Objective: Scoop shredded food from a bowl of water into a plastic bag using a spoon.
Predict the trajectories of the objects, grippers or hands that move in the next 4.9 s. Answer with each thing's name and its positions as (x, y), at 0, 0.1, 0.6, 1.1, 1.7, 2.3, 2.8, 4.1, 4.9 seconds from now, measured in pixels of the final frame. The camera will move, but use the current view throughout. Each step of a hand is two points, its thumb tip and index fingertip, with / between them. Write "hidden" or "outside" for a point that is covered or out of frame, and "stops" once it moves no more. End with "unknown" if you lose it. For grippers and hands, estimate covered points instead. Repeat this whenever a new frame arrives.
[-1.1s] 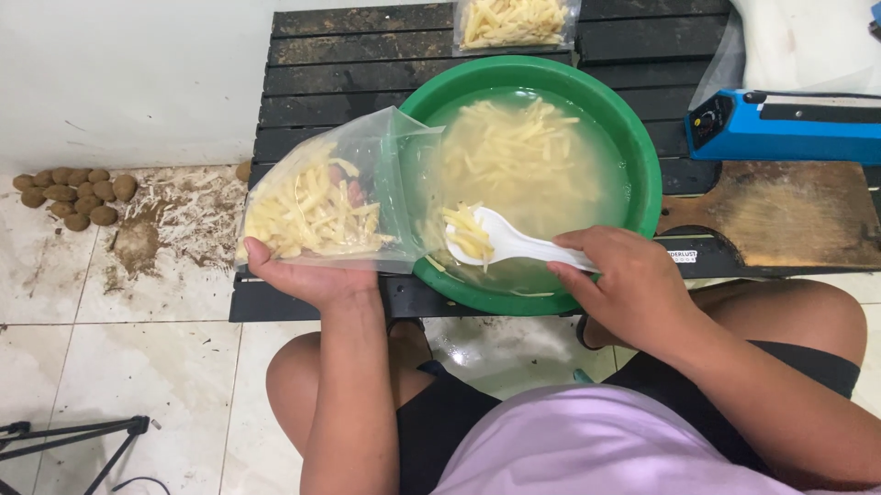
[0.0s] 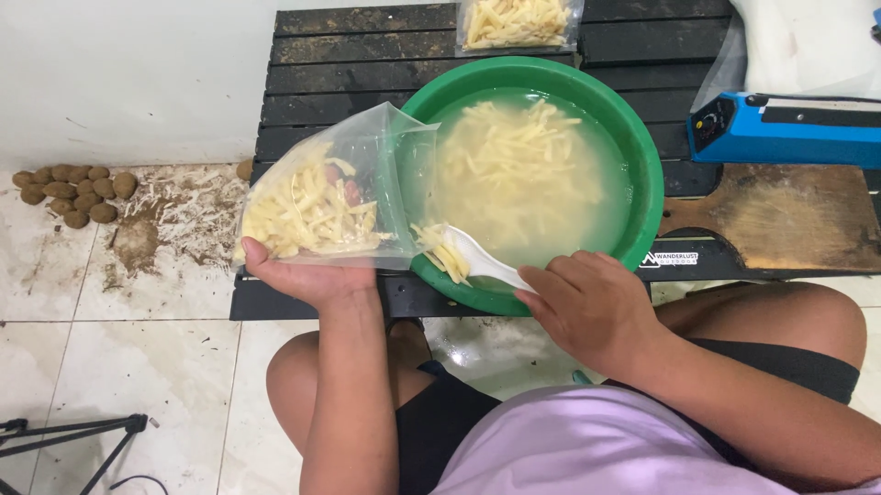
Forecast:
white plastic spoon: (485, 264) (487, 263) (489, 245) (617, 191) (628, 188) (627, 187) (627, 185) (624, 184) (639, 176)
spoonful of potato strips: (442, 252) (442, 250) (443, 232) (569, 169) (585, 166) (583, 169) (584, 169) (584, 166) (597, 153)
left hand: (233, 237)/(264, 182) (230, 235)/(262, 181) (230, 239)/(257, 184) (242, 244)/(267, 183) (254, 238)/(277, 176) (255, 238)/(279, 171) (258, 237)/(284, 170) stops
right hand: (521, 289)/(525, 276) (522, 286)/(529, 273) (532, 266)/(531, 248) (666, 225)/(669, 201) (673, 217)/(671, 197) (678, 210)/(675, 193) (680, 211)/(678, 192) (676, 210)/(675, 189) (686, 206)/(687, 185)

